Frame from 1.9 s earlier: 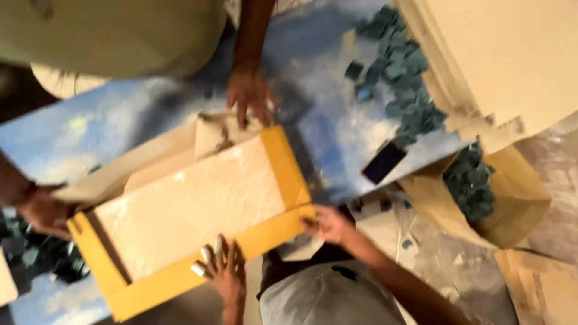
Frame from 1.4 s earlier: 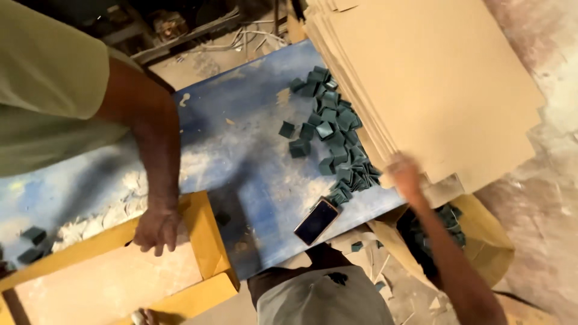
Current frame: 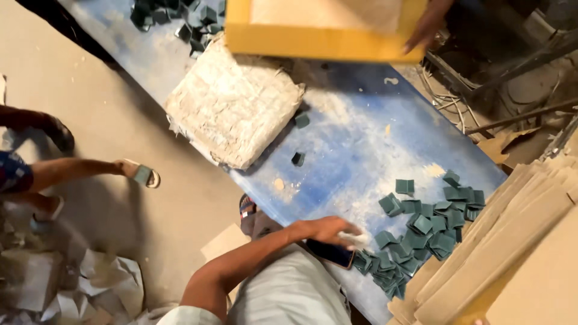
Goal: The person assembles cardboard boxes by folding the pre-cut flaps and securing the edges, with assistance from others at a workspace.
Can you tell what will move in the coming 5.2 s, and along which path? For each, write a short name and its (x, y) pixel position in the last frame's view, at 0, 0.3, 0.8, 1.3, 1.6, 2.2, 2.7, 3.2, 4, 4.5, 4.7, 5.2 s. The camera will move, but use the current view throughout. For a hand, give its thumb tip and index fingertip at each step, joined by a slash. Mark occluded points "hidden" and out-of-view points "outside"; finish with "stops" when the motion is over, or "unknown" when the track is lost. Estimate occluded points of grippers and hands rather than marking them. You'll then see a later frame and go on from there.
yellow cardboard box: (537, 280) (485, 283) (278, 152) (248, 129) (264, 138) (225, 79) stops
dark green corner protector: (390, 205) (390, 205) (390, 205) (390, 205) (390, 205) (390, 205) (390, 205) (337, 201) (272, 241) (192, 284) (165, 273) (74, 213)
dark green corner protector: (405, 187) (405, 187) (405, 187) (405, 187) (405, 187) (405, 187) (405, 187) (405, 187) (405, 187) (313, 171) (274, 176) (228, 159)
left hand: (349, 249)/(357, 232) (410, 246)/(409, 197) (213, 168)/(214, 163) (183, 177)/(184, 177) (199, 172)/(198, 174) (188, 224)/(190, 218) (205, 274)/(208, 264) (248, 261)/(246, 251) (274, 240)/(273, 242) (210, 263)/(199, 278) (182, 263)/(182, 262) (79, 219)/(96, 210)
right hand: (475, 307)/(481, 305) (392, 275)/(388, 270) (234, 246)/(231, 237) (241, 188)/(248, 171) (233, 197)/(241, 176) (255, 239)/(261, 225) (369, 215)/(368, 213) (344, 217)/(341, 218) (315, 209)/(310, 198) (324, 167)/(330, 166) (292, 173)/(296, 170) (244, 156)/(244, 161)

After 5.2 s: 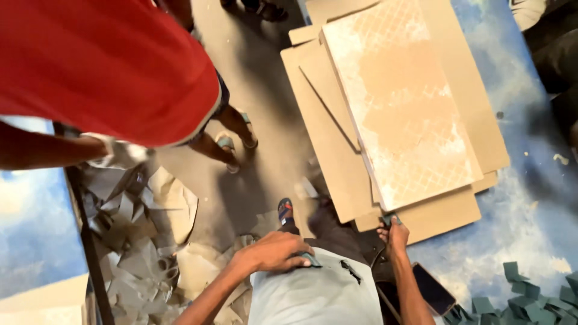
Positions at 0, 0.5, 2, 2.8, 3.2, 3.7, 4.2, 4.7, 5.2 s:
yellow cardboard box: (396, 113) (396, 113) (396, 113) (376, 117) (378, 116) (369, 111) (363, 102) (363, 94) (368, 93)
dark green corner protector: (310, 260) (301, 111) (316, 31) (312, 42) (312, 41) (307, 38) hidden hidden hidden
dark green corner protector: (387, 219) (375, 196) (360, 204) (368, 216) (364, 212) (361, 211) hidden hidden hidden
left hand: (307, 265)/(310, 253) (294, 113)/(294, 116) (312, 32)/(315, 35) (309, 39)/(303, 42) (309, 37)/(304, 32) (304, 31)/(306, 25) (302, 34)/(309, 23) (306, 33)/(316, 17) (302, 32)/(317, 18)
right hand: (390, 216)/(384, 218) (378, 198)/(372, 202) (359, 204)/(354, 206) (366, 218)/(362, 224) (364, 213)/(359, 220) (361, 209)/(362, 213) (346, 187)/(371, 191) (354, 181)/(364, 182) (351, 188)/(355, 187)

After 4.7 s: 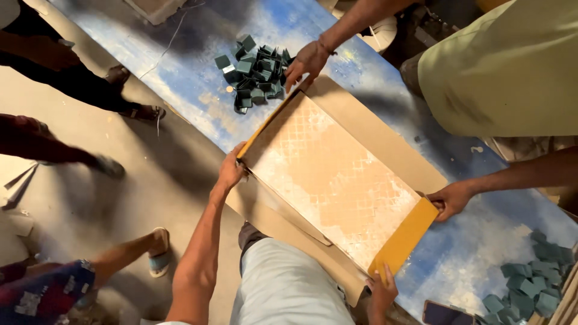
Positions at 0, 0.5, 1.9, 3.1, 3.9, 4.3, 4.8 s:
yellow cardboard box: (334, 185) (339, 184) (335, 200) (383, 240) (458, 186) stops
yellow cardboard box: hidden hidden hidden outside outside outside (346, 310)
left hand: (245, 163)/(245, 142) (241, 167)/(248, 146) (247, 169)/(236, 171) (324, 262)/(334, 247) outside/(341, 324) outside (261, 309)/(250, 281)
right hand: (378, 272)/(385, 263) (376, 272)/(377, 268) (385, 299)/(376, 293) outside outside outside outside

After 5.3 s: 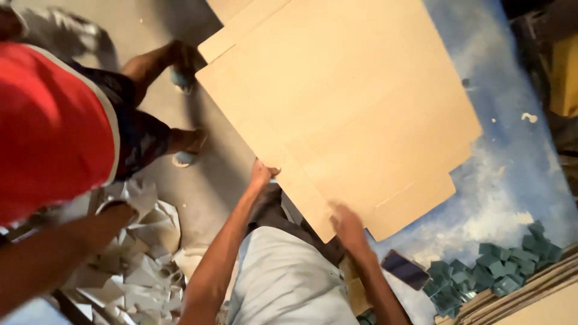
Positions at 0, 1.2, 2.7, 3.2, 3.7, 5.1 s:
yellow cardboard box: (339, 113) (360, 71) (319, 44) stops
dark green corner protector: hidden hidden outside hidden hidden (408, 228)
left hand: (278, 167)/(274, 159) (348, 126)/(338, 142) (342, 279)/(345, 272) unknown
right hand: (332, 217)/(329, 204) (421, 272)/(433, 266) outside unknown

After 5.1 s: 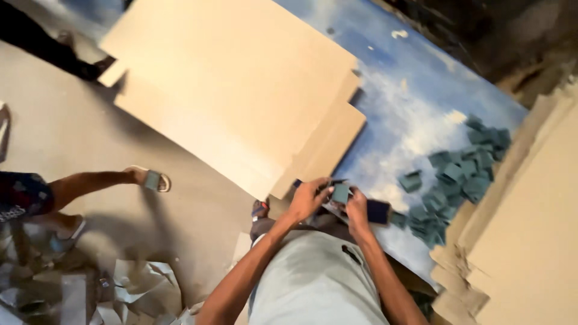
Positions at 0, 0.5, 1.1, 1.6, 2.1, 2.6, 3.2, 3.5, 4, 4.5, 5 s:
yellow cardboard box: (235, 95) (235, 95) (235, 95) (235, 95) (235, 95) (235, 95) (235, 95) (235, 95) (235, 95) (235, 95) (248, 79)
dark green corner protector: (340, 192) (400, 204) (398, 217) (366, 222) (315, 241) (249, 242) (194, 215) (208, 168) (132, 71) (136, 44) (138, 51)
dark green corner protector: (397, 219) (425, 226) (421, 195) (398, 205) (341, 214) (268, 220) (261, 164) (280, 133) (273, 119) (265, 120) (266, 133)
left hand: (333, 192)/(332, 182) (397, 202)/(393, 199) (390, 220)/(385, 222) (361, 222)/(356, 223) (310, 239)/(307, 241) (242, 240)/(243, 241) (194, 211)/(198, 207) (205, 164)/(208, 159) (132, 72)/(135, 76) (137, 44)/(136, 49) (134, 49)/(129, 51)
right hand: (344, 191)/(340, 187) (439, 218)/(434, 212) (412, 197)/(410, 198) (400, 205)/(399, 207) (349, 215)/(349, 211) (293, 215)/(292, 215) (276, 173)/(277, 175) (289, 142)/(290, 150) (286, 126)/(288, 131) (276, 126)/(277, 131) (277, 141)/(279, 146)

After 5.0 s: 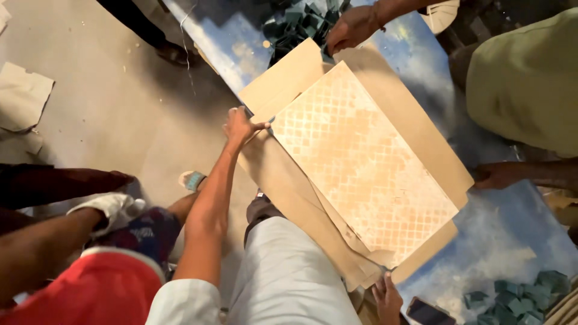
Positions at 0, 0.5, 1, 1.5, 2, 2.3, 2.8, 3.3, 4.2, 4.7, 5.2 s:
yellow cardboard box: (357, 167) (353, 166) (353, 167) (347, 166) (346, 161) (344, 161) (341, 168) (349, 170) (365, 195) (361, 195) (330, 173)
dark green corner protector: (270, 125) (267, 123) (262, 125) (259, 124) (257, 119) (259, 120) (258, 120) hidden hidden hidden hidden
dark green corner protector: (387, 271) (385, 268) (381, 268) (379, 264) (372, 258) (371, 259) (367, 263) hidden hidden hidden hidden
left hand: (269, 124)/(255, 116) (266, 125)/(249, 114) (260, 125)/(247, 118) (258, 124)/(249, 115) (257, 119)/(249, 110) (259, 120)/(248, 113) (258, 120)/(251, 110) (258, 126)/(251, 117) (274, 152)/(264, 154) (281, 155)/(272, 158) (248, 145)/(244, 140)
right hand: (389, 277)/(384, 275) (377, 280)/(384, 269) (377, 275)/(381, 267) (378, 263)/(377, 260) (375, 258)/(373, 256) (373, 260)/(371, 259) (369, 264)/(371, 260) (374, 259)/(384, 252) (371, 286)/(377, 280) unknown

